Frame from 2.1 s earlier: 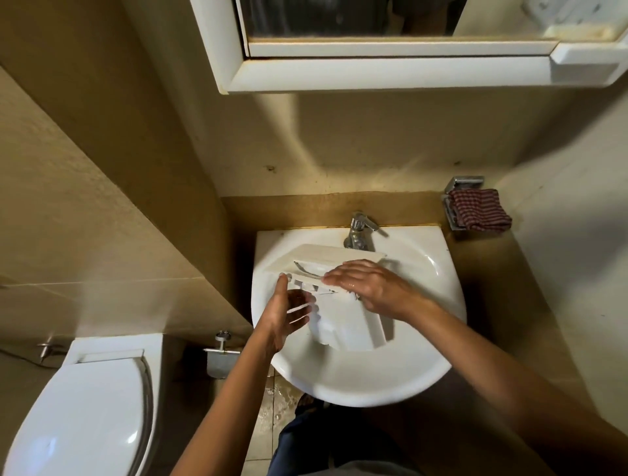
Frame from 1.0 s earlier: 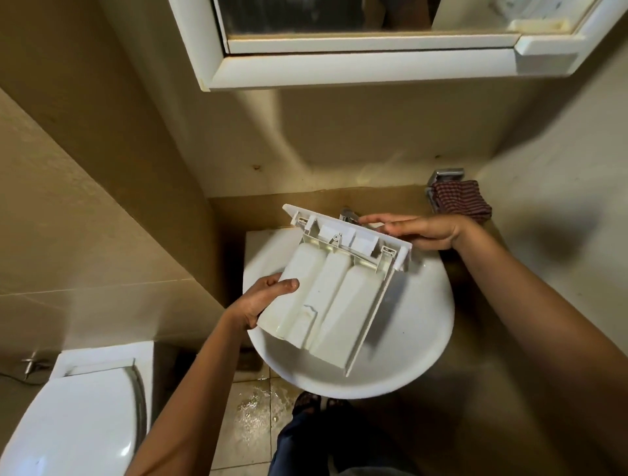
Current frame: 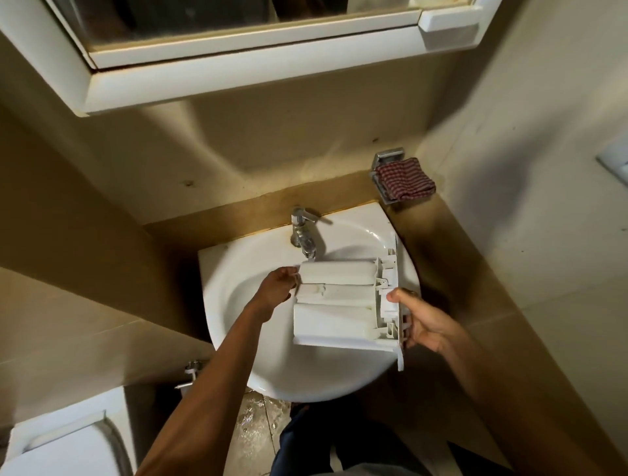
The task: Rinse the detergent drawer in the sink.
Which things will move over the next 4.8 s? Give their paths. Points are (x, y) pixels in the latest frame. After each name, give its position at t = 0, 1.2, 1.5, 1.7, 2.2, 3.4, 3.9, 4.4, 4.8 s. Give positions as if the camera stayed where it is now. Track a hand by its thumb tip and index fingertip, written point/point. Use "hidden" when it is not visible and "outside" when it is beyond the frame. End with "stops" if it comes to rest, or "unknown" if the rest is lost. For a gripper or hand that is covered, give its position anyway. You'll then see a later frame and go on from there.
white detergent drawer with blue insert: (348, 302) (372, 292) (366, 291) (368, 292) (372, 286) (364, 297) (375, 297) (374, 292) (370, 290)
left hand: (293, 279)/(300, 272) (314, 258)/(323, 261) (394, 282)/(397, 269) (375, 296)/(383, 269) (320, 257)/(329, 254) (368, 340)/(380, 310) (290, 268)/(305, 271) (320, 270)/(322, 264) (400, 283)/(400, 261)
right hand: (382, 297)/(383, 300) (398, 289)/(404, 282) (398, 289)/(398, 285) (400, 298)/(405, 286) (405, 288)/(401, 288) (400, 299)/(395, 296) (407, 298)/(415, 290) (402, 294)/(416, 285) (402, 294)/(412, 286)

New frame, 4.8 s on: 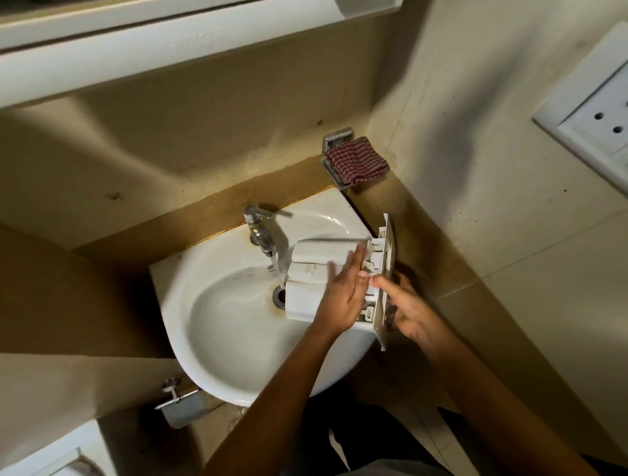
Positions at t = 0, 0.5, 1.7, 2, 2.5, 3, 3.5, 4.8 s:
white detergent drawer with blue insert: (336, 281) (341, 294) (292, 325) (278, 318) (271, 315) (262, 317) (249, 313) (268, 317)
left hand: (363, 270)/(361, 246) (356, 263)/(364, 246) (231, 301)/(223, 322) (229, 307)/(211, 325) (236, 317)/(211, 336) (235, 315)/(205, 332) (204, 311)/(181, 332) (238, 300)/(206, 308)
right hand: (367, 280)/(378, 269) (374, 286)/(370, 289) (306, 290)/(307, 294) (292, 273)/(293, 280) (269, 264)/(297, 271) (259, 271)/(271, 274) (278, 273)/(274, 273) (275, 271)/(274, 272)

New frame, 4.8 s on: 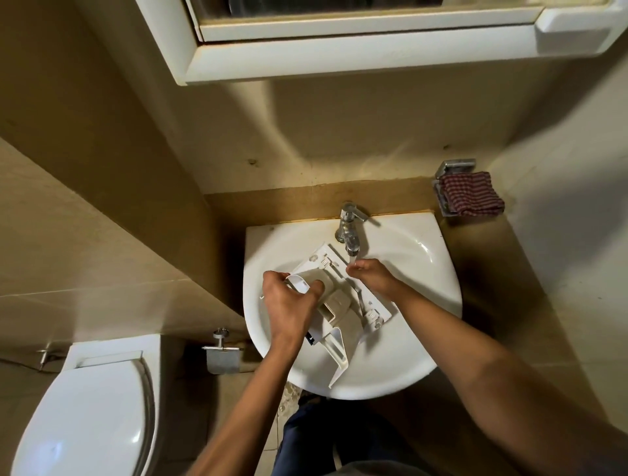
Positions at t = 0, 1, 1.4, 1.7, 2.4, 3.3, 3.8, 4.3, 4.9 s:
white detergent drawer with blue insert: (334, 309) (334, 311) (329, 303) (328, 297) (324, 291) (335, 302) (352, 304) (364, 315) (327, 303)
left hand: (319, 282)/(290, 278) (332, 270)/(314, 249) (337, 280)/(329, 252) (334, 291)/(335, 262) (338, 307)/(364, 285) (343, 326)/(383, 313) (367, 350)/(391, 298) (330, 281)/(317, 306) (305, 301)/(297, 309)
right hand: (350, 271)/(348, 272) (380, 308)/(379, 301) (367, 316)/(360, 312) (368, 319)/(361, 311) (373, 297)/(370, 289) (378, 299)/(374, 300) (403, 300)/(397, 296) (421, 307)/(415, 300) (380, 287)/(372, 279)

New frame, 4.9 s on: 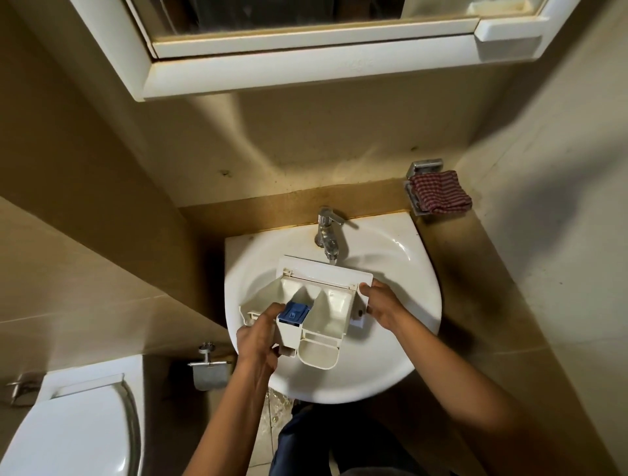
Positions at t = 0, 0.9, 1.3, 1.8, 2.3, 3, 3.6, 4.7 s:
white detergent drawer with blue insert: (309, 308) (298, 307) (292, 317) (327, 307) (334, 289) (344, 258) (335, 272) (293, 303)
left hand: (286, 308)/(278, 317) (266, 305)/(262, 307) (262, 318)/(257, 320) (281, 310)/(284, 304) (290, 303)/(292, 297) (293, 305)/(287, 290) (309, 288)/(303, 269) (287, 326)/(294, 323)
right hand: (361, 288)/(353, 281) (330, 237)/(332, 226) (335, 267)/(351, 282) (369, 280)/(364, 290) (384, 277)/(371, 269) (375, 264)/(362, 219) (366, 252)/(349, 224) (332, 272)/(325, 264)

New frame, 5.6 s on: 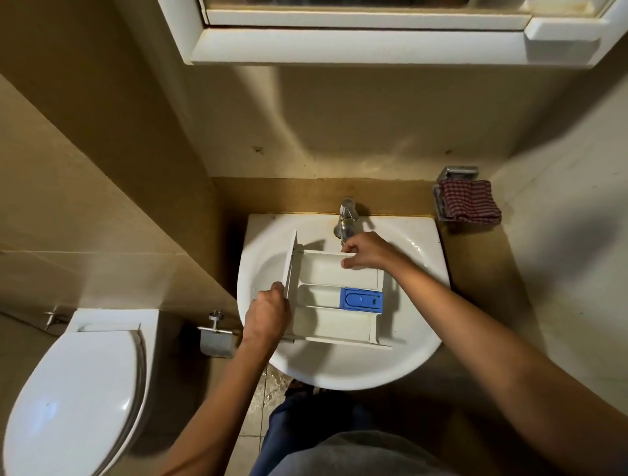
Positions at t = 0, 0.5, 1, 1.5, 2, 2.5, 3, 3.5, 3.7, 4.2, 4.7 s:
white detergent drawer with blue insert: (332, 296) (341, 300) (336, 298) (338, 300) (340, 298) (334, 300) (331, 301) (330, 309) (335, 303) (325, 302) (324, 301)
left hand: (279, 296)/(276, 293) (291, 290)/(290, 289) (296, 286)/(297, 283) (300, 288)/(303, 282) (299, 289)/(301, 288) (297, 287)/(299, 284) (296, 283)/(297, 280) (289, 280)/(288, 280) (293, 284)/(292, 283) (285, 282)/(285, 282) (287, 280)/(283, 280)
right hand: (342, 265)/(343, 259) (359, 212)/(359, 213) (355, 249)/(347, 246) (333, 275)/(328, 274) (315, 305)/(319, 308) (348, 259)/(345, 256) (323, 282)/(319, 286) (309, 311)/(319, 313) (304, 310)/(305, 305) (345, 265)/(343, 266) (319, 280)/(314, 282)

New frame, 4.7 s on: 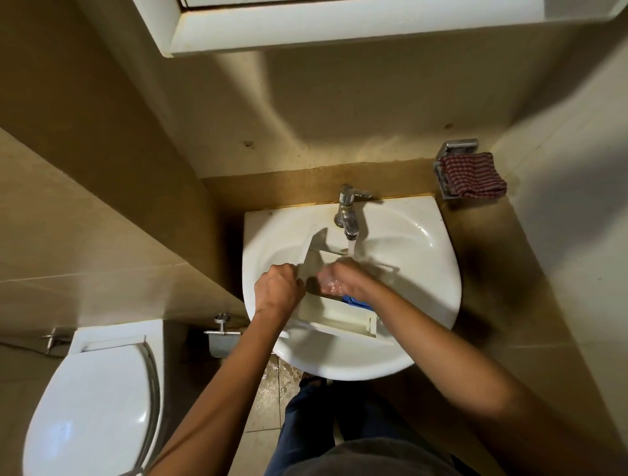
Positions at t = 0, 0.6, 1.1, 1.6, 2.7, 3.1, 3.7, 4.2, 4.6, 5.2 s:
white detergent drawer with blue insert: (336, 293) (344, 287) (341, 299) (333, 302) (331, 289) (329, 297) (334, 286) (333, 245) (330, 241) (335, 221)
left hand: (295, 277)/(291, 277) (300, 278)/(298, 281) (293, 280)/(292, 280) (290, 282)/(288, 283) (284, 274)/(284, 274) (281, 281)/(282, 278) (277, 274)/(285, 263) (273, 229)/(279, 203) (280, 210)/(300, 195) (301, 191)/(308, 176)
right hand: (327, 273)/(322, 276) (322, 300)/(324, 293) (320, 306)/(326, 300) (344, 246)/(343, 241) (366, 223)/(361, 218) (354, 208)/(354, 201) (376, 260)/(382, 259) (395, 242)/(390, 227) (382, 263)/(384, 245) (387, 249)/(390, 230)

